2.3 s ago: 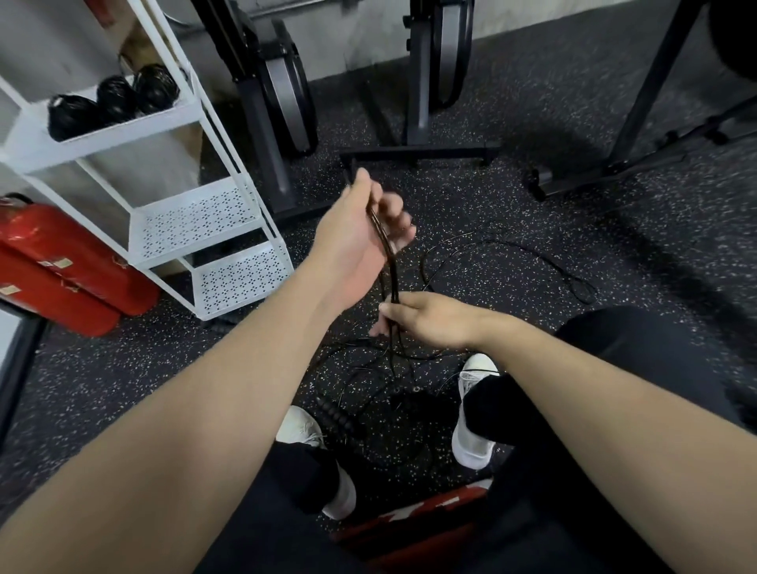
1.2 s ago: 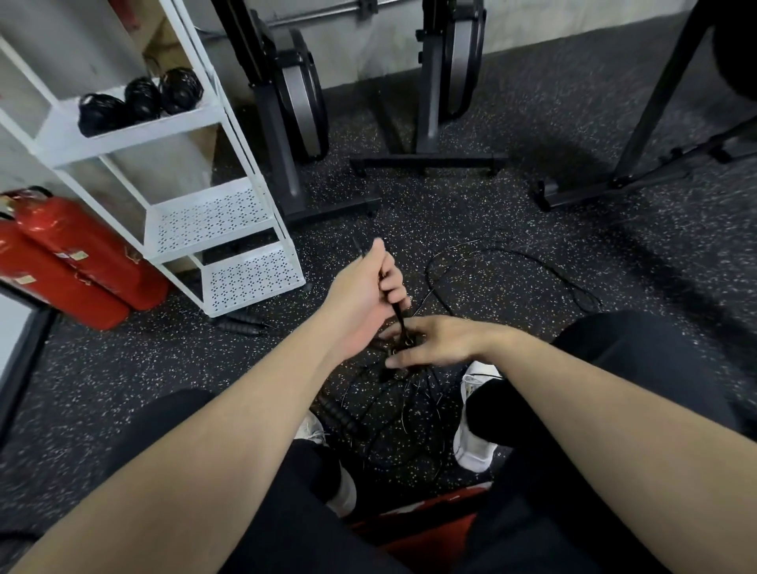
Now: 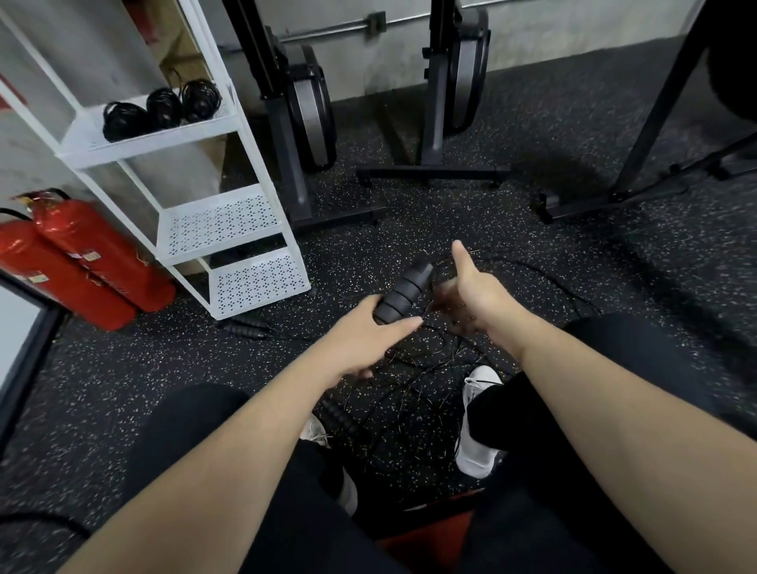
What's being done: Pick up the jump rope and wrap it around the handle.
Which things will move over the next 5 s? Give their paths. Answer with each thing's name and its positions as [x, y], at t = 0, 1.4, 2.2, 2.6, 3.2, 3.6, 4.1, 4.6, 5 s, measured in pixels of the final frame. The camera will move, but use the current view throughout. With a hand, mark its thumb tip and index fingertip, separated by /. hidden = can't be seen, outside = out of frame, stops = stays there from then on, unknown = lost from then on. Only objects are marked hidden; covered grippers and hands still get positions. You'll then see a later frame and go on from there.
black jump rope with foam handles: [400, 302] [317, 272] [351, 301] [406, 346] [403, 376] [356, 326] [360, 298] [359, 282] [384, 321]
left hand: [418, 316]/[399, 303] [353, 278]/[347, 279] [366, 327]/[385, 321] [390, 395]/[404, 351] [383, 405]/[380, 390] [370, 349]/[373, 340] [371, 336]/[371, 306] [344, 305]/[348, 292] [348, 317]/[366, 313]
right hand: [455, 243]/[432, 297] [363, 326]/[342, 308] [400, 327]/[436, 343] [437, 324]/[436, 332] [377, 344]/[388, 345] [357, 330]/[351, 320] [387, 328]/[402, 348] [394, 331]/[414, 352] [398, 348]/[421, 353]

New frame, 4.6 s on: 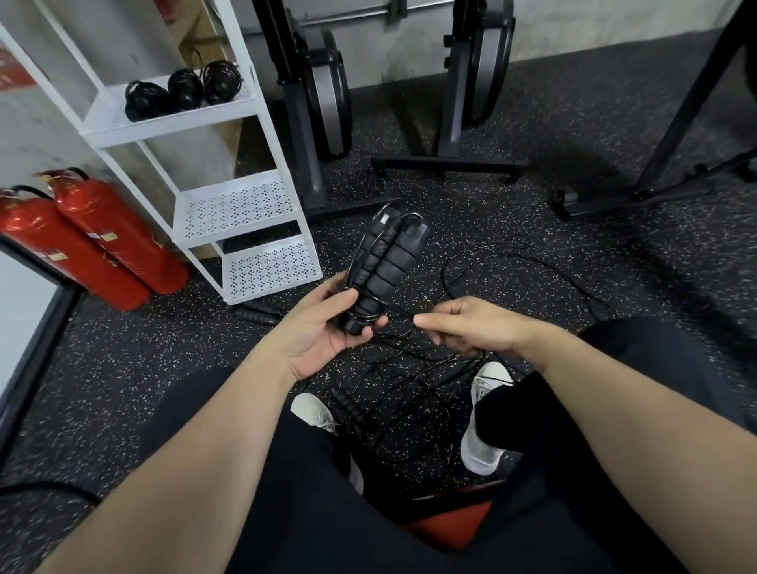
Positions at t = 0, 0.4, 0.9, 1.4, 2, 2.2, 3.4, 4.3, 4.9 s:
black jump rope with foam handles: [381, 270] [403, 310] [413, 392] [371, 341] [357, 291] [370, 308] [382, 329] [411, 370] [374, 314]
left hand: [366, 293]/[369, 280] [368, 305]/[386, 302] [407, 381]/[414, 365] [378, 332]/[373, 309] [341, 297]/[354, 289] [347, 317]/[368, 306] [376, 351]/[372, 332] [407, 397]/[396, 351] [394, 332]/[374, 332]
right hand: [414, 321]/[432, 343] [415, 339]/[437, 344] [405, 352]/[422, 348] [388, 318]/[375, 318] [389, 314]/[388, 333] [393, 327]/[388, 338] [404, 335]/[417, 343] [386, 348]/[397, 349] [385, 323]/[392, 347]

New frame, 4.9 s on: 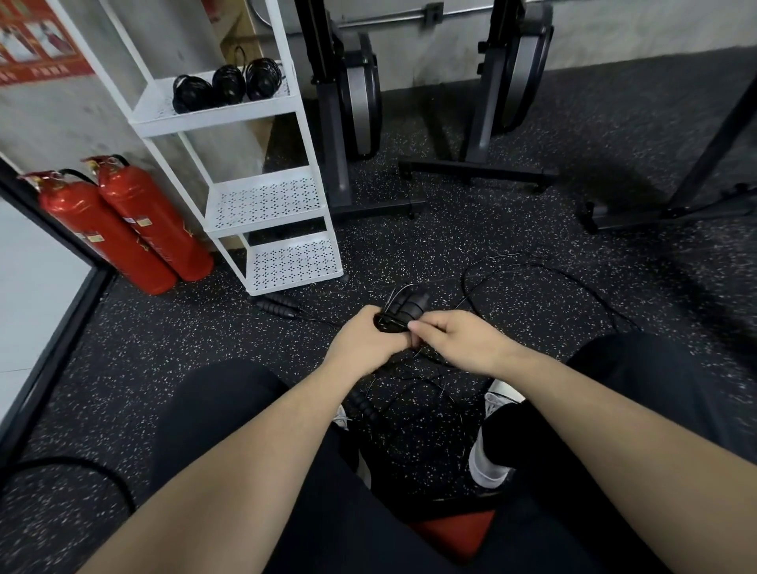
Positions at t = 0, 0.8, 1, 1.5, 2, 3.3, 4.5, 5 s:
black jump rope with foam handles: [401, 312] [391, 312] [354, 293] [391, 317] [440, 394] [394, 329] [405, 352] [422, 366]
left hand: [420, 332]/[398, 331] [395, 289]/[395, 306] [353, 269]/[376, 292] [396, 295]/[428, 328] [448, 419]/[438, 345] [417, 321]/[402, 310] [428, 318]/[431, 356] [454, 377]/[441, 345]
right hand: [411, 322]/[416, 347] [424, 311]/[441, 339] [438, 299]/[436, 326] [440, 305]/[454, 323] [431, 348]/[446, 342] [426, 315]/[428, 334] [445, 319]/[449, 328] [427, 330]/[433, 333]

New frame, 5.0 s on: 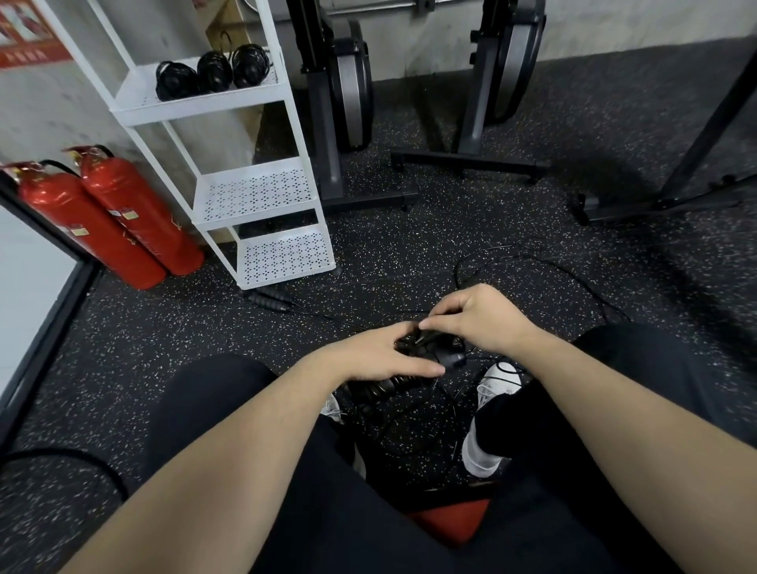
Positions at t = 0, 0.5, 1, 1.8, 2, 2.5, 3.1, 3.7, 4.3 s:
black jump rope with foam handles: [414, 357] [382, 338] [379, 330] [376, 330] [390, 358] [426, 368] [391, 366] [397, 343] [381, 315]
left hand: [446, 368]/[433, 337] [413, 309]/[381, 308] [409, 310]/[393, 310] [391, 273]/[402, 339] [422, 322]/[421, 341] [447, 398]/[427, 338] [426, 333]/[417, 310] [397, 277]/[414, 316] [369, 271]/[356, 272]
right hand: [418, 322]/[425, 324] [420, 298]/[418, 293] [425, 306]/[434, 319] [433, 316]/[455, 337] [436, 321]/[461, 331] [428, 332]/[437, 325] [410, 321]/[397, 315] [417, 298]/[405, 277] [458, 270]/[434, 285]

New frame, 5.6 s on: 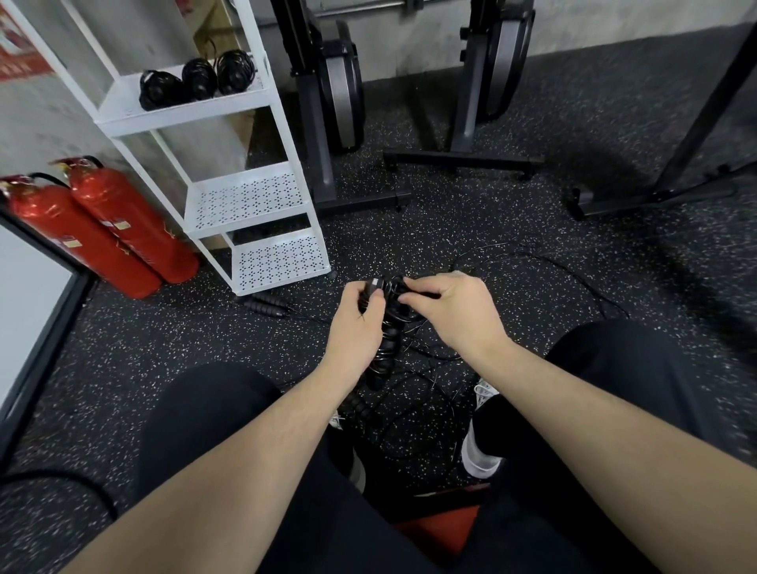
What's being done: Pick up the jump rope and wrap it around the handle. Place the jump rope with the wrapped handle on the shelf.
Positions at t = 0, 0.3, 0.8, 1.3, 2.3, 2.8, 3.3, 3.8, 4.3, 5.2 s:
black jump rope with foam handles: [387, 331] [391, 332] [389, 343] [387, 336] [389, 316] [399, 324] [400, 318] [376, 303] [289, 168] [93, 56]
left hand: [376, 288]/[377, 287] [380, 288]/[386, 288] [384, 292]/[396, 286] [378, 285]/[388, 288] [400, 303]/[383, 299] [421, 329]/[400, 313] [423, 320]/[407, 307] [368, 248]/[379, 264] [309, 199]/[305, 193] [112, 86]/[94, 75]
right hand: [403, 293]/[405, 277] [404, 291]/[405, 278] [397, 291]/[399, 283] [400, 294]/[391, 280] [403, 298]/[390, 275] [407, 314]/[406, 304] [423, 270]/[422, 266] [382, 288]/[389, 274] [307, 169]/[311, 157] [223, 125]/[217, 117]

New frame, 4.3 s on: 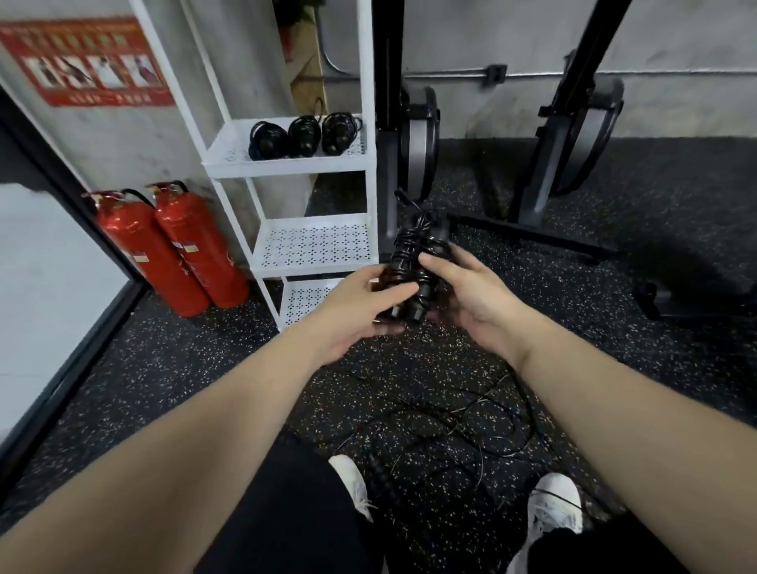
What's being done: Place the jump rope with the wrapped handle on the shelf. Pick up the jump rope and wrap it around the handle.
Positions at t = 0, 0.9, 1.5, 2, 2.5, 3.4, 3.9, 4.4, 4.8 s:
black jump rope with foam handles: [413, 266] [221, 110] [226, 132] [232, 134] hidden hidden hidden hidden hidden
black jump rope with foam handles: [383, 476] [383, 476] [383, 476] [383, 476] [383, 476] [382, 473] [417, 451] [486, 472] [531, 464]
left hand: [414, 289]/[406, 277] [226, 134]/[214, 123] [218, 142]/[218, 138] [349, 240]/[354, 234] [403, 397]/[398, 389] [397, 455]/[376, 450] [415, 440]/[423, 428] [403, 410]/[398, 405] [428, 407]/[424, 412]
right hand: [419, 260]/[422, 244] [324, 186]/[319, 178] [335, 198]/[325, 194] [395, 243]/[385, 242] [447, 363]/[440, 361] [424, 448]/[420, 449] [424, 419]/[422, 421] [487, 410]/[482, 412] [515, 396]/[511, 410]

